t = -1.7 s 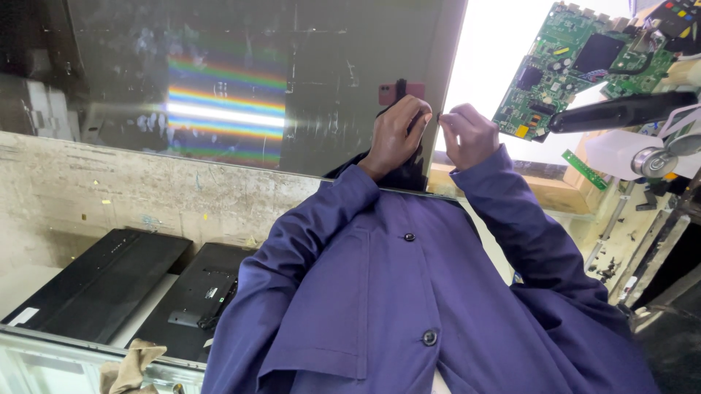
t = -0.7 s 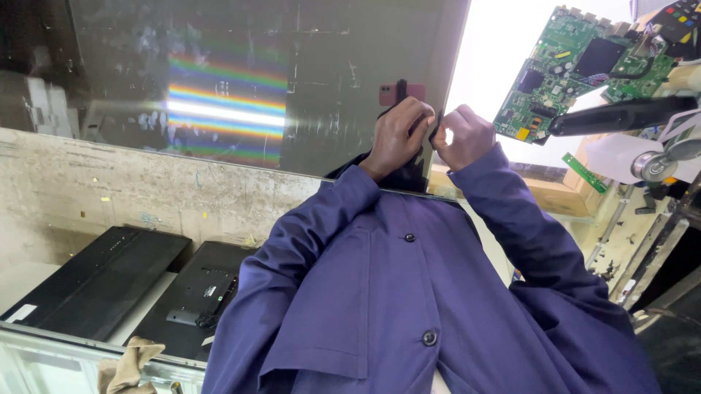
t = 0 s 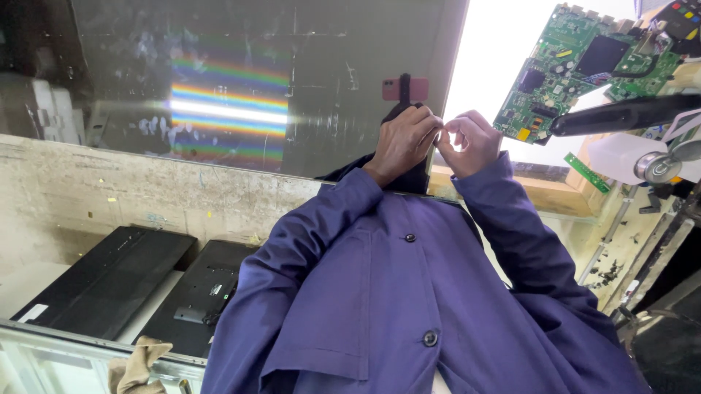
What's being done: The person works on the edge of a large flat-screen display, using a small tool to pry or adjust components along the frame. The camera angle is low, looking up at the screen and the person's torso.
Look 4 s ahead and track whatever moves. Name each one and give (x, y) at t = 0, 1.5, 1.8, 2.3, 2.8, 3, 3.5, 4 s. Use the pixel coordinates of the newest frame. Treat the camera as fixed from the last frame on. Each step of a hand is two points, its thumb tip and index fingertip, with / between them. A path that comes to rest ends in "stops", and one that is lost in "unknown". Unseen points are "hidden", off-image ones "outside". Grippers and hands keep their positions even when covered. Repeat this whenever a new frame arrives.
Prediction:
small thin razor blade: (439, 125) (441, 122) (439, 119) (442, 117) (441, 113) (441, 111) (441, 108) hidden
left hand: (440, 126)/(440, 129) (444, 125)/(444, 128) (438, 118)/(441, 119) (444, 118)/(446, 121) (435, 108)/(437, 107) (435, 108)/(437, 107) (443, 111)/(444, 111) (436, 121)/(424, 142)
right hand: (447, 132)/(448, 132) (448, 125)/(447, 116) (448, 121)/(448, 120) (445, 129)/(444, 129) (448, 113)/(447, 112) (445, 111)/(447, 113) (455, 114)/(456, 119) (445, 139)/(444, 157)

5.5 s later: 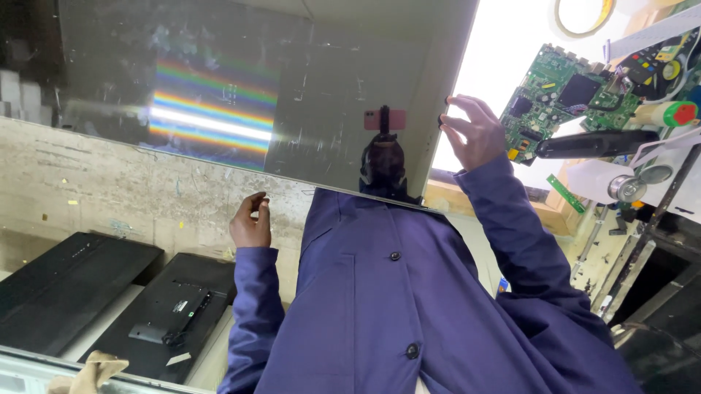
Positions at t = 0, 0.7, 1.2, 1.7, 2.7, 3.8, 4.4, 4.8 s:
left hand: (264, 204)/(265, 195) (338, 152)/(345, 145) (365, 144)/(374, 138) (372, 142)/(381, 135) (394, 139)/(398, 131) (443, 110)/(442, 108) (441, 103)/(440, 108) (440, 100)/(441, 102)
right hand: (443, 123)/(443, 120) (443, 116)/(444, 120) (445, 114)/(445, 118) (446, 114)/(444, 119) (451, 113)/(447, 114) (460, 123)/(465, 133) outside/(483, 3) outside/(482, 4)

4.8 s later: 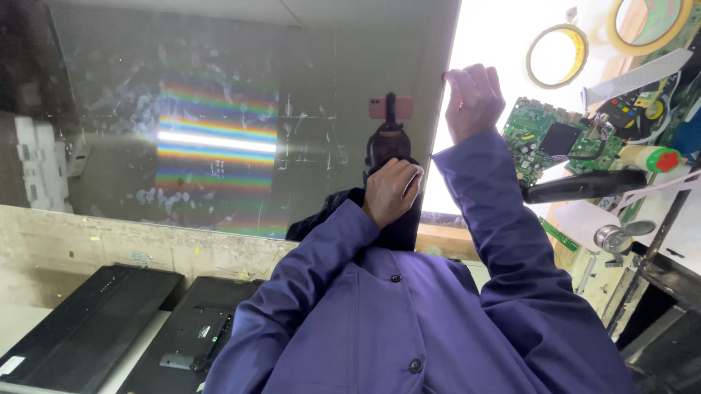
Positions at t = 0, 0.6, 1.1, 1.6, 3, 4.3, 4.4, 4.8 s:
left hand: (417, 174)/(418, 175) (417, 173)/(417, 177) (418, 176)/(419, 176) (415, 179)/(412, 181) (445, 72)/(442, 82) stops
right hand: (460, 71)/(449, 80) (460, 71)/(447, 79) (445, 82)/(447, 81) (448, 97)/(450, 91) (471, 71)/(462, 75) (462, 73)/(460, 83) (459, 76)/(457, 77) (444, 79)/(449, 88)

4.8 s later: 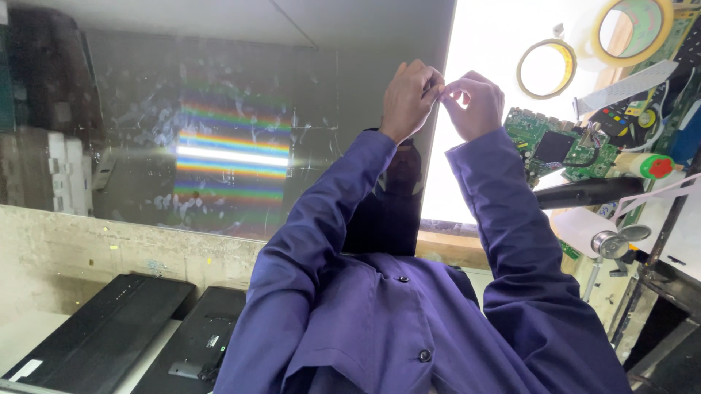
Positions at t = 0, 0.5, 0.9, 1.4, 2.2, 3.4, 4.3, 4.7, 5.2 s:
small thin razor blade: (428, 88) (431, 96) (427, 92) (430, 96) (424, 95) (437, 108) hidden hidden (433, 110)
left hand: (442, 84)/(437, 95) (443, 98)/(438, 100) (443, 91)/(437, 98) (443, 98)/(439, 95) (443, 93)/(437, 102) (433, 117)/(431, 117) (430, 99)/(428, 110) (429, 99)/(428, 109) (442, 115)/(433, 118)
right hand: (439, 88)/(444, 96) (453, 86)/(451, 94) (442, 95)/(445, 98) (443, 91)/(448, 100) (438, 101)/(445, 109) (450, 115)/(450, 111) (438, 113)/(445, 118) (446, 114)/(445, 125) (456, 111)/(448, 119)

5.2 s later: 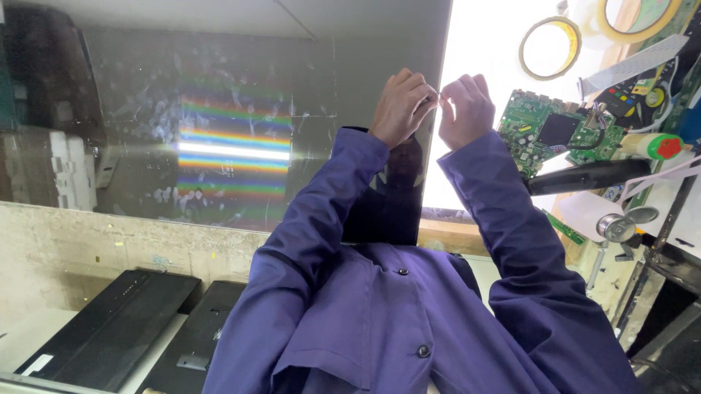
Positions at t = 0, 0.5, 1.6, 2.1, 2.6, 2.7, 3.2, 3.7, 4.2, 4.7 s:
left hand: (441, 100)/(432, 103) (439, 98)/(430, 106) (346, 206)/(351, 214) (294, 272)/(294, 277) (220, 295)/(219, 297) (212, 294)/(210, 296) (219, 249)/(219, 249) (348, 165)/(353, 163) (418, 122)/(420, 121) (414, 119)/(419, 116)
right hand: (455, 96)/(447, 104) (448, 93)/(448, 102) (331, 232)/(343, 229) (303, 295)/(310, 282) (452, 114)/(446, 111) (447, 116)/(444, 110) (440, 114)/(441, 114) stops

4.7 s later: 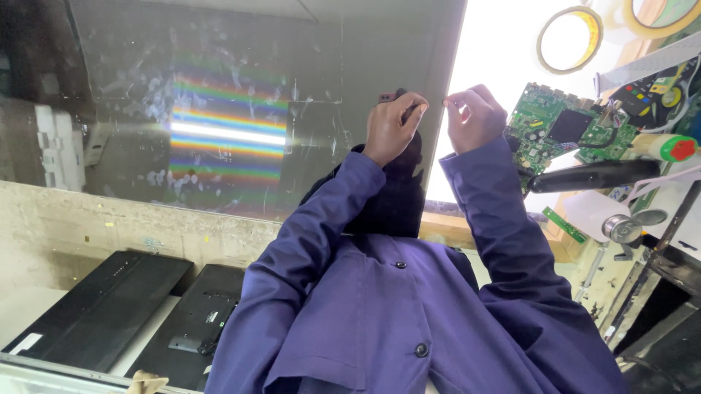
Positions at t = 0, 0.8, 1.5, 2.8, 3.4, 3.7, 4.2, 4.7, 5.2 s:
left hand: (423, 108)/(428, 105) (443, 105)/(443, 104) (442, 86)/(444, 94) (440, 101)/(440, 104) (413, 114)/(411, 119) (318, 196)/(327, 210) (290, 259)/(295, 255) (281, 298)/(273, 296) (244, 295)/(253, 288)
right hand: (447, 101)/(450, 102) (459, 97)/(454, 102) (445, 99)/(450, 101) (459, 98)/(455, 107) (444, 120)/(456, 136) (337, 210)/(347, 214) (303, 259)/(297, 259) (299, 276)/(294, 277) (314, 259)/(309, 249)

